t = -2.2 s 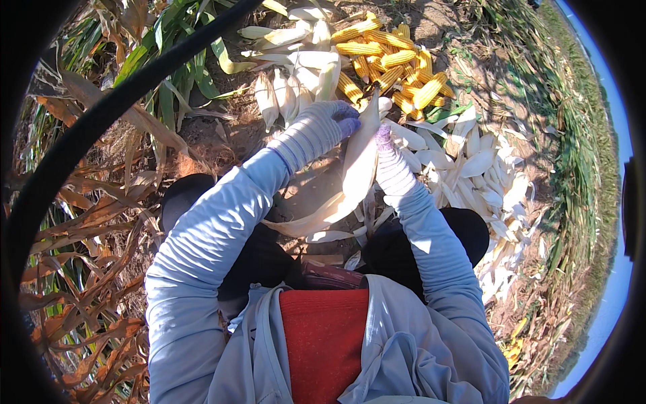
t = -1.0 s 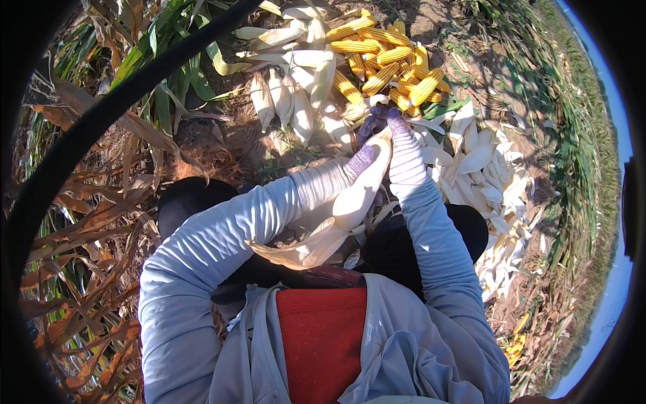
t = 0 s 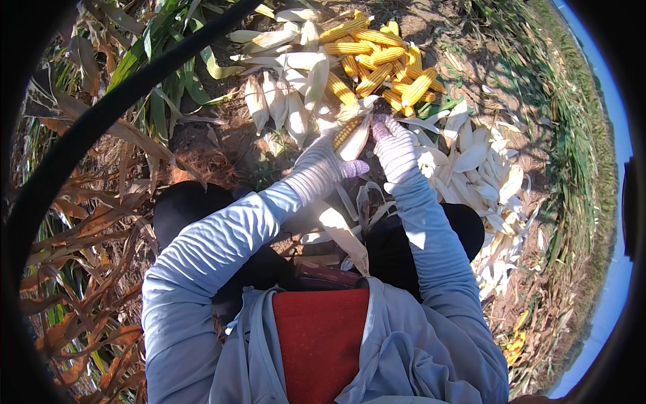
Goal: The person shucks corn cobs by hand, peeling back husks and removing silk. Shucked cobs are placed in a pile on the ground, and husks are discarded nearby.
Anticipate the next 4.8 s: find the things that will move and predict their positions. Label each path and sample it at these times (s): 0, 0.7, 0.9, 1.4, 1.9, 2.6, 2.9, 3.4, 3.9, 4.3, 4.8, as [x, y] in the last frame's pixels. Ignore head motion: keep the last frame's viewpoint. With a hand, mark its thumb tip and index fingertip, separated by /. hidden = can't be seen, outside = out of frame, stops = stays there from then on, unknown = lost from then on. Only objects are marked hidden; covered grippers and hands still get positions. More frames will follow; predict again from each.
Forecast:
left hand: [366, 171]/[332, 132] [346, 160]/[332, 124] [338, 155]/[328, 122] [339, 161]/[330, 122] [364, 153]/[344, 139] [363, 155]/[352, 127] [365, 152]/[353, 127] [368, 160]/[359, 128] [366, 165]/[352, 126] [365, 150]/[353, 118] [332, 96]/[339, 111]
right hand: [376, 126]/[371, 119] [366, 135]/[368, 124] [368, 140]/[371, 131] [368, 141]/[368, 134] [375, 127]/[367, 119] [376, 128]/[368, 119] [376, 120]/[368, 115] [371, 122]/[368, 111] [385, 122]/[372, 113] [384, 117]/[364, 113] [402, 107]/[387, 111]

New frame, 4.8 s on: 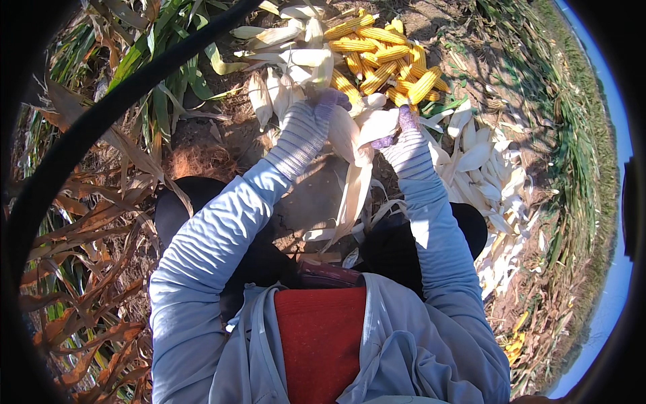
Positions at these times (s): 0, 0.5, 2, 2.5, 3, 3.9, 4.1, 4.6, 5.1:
ear of corn: [343, 131] [295, 86] [325, 111] [322, 121] [326, 130] [329, 134] [331, 138] [336, 139] [328, 136]
torn pale corn husk: hidden hidden hidden hidden hidden hidden hidden [354, 109] [459, 101]
left hand: [338, 92]/[344, 108] [228, 60]/[257, 62] [307, 91]/[312, 87] [315, 97]/[303, 95] [318, 102]/[306, 103] [310, 110]/[317, 113] [307, 107]/[319, 112] [327, 103]/[331, 111] [327, 102]/[328, 110]
right hand: [407, 105]/[392, 109] [440, 107]/[428, 104] [381, 114]/[356, 115] [388, 114]/[387, 108] [367, 129]/[367, 116] [392, 119]/[382, 121] [395, 112]/[385, 128] [367, 120]/[366, 148] [460, 105]/[417, 93]

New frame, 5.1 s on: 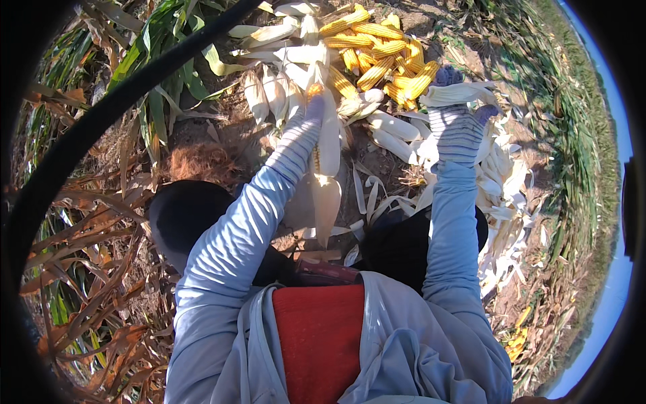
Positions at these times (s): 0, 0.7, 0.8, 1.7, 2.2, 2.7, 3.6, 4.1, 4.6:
ear of corn: [324, 133] [346, 142] [347, 142] [351, 143] [307, 123] [299, 118] [319, 123] [310, 123] [328, 125]
torn pale corn husk: [456, 95] [508, 117] [508, 117] hidden hidden hidden hidden hidden hidden
left hand: [322, 99]/[324, 108] [361, 130]/[350, 114] [366, 134]/[349, 116] [365, 130]/[360, 119] [284, 99]/[294, 104] [274, 100]/[288, 102] [288, 81]/[298, 85] [261, 95]/[281, 94] [267, 102]/[284, 106]
right hand: [456, 100]/[413, 88] [483, 101]/[448, 75] [449, 95]/[420, 86] [388, 112]/[378, 109] [416, 95]/[410, 90] [376, 126]/[370, 108] [347, 149]/[343, 142] [332, 151]/[331, 131] [322, 159]/[321, 137]

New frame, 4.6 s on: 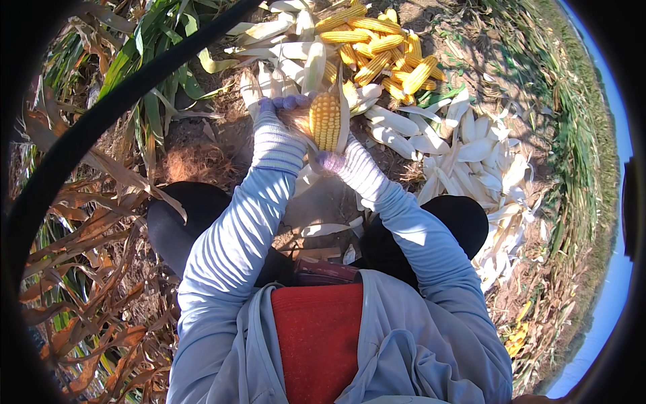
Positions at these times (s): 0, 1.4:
ear of corn: [325, 122] [415, 98]
left hand: [262, 100]/[279, 104] [276, 92]/[289, 108]
right hand: [319, 158]/[318, 134] [431, 92]/[407, 85]

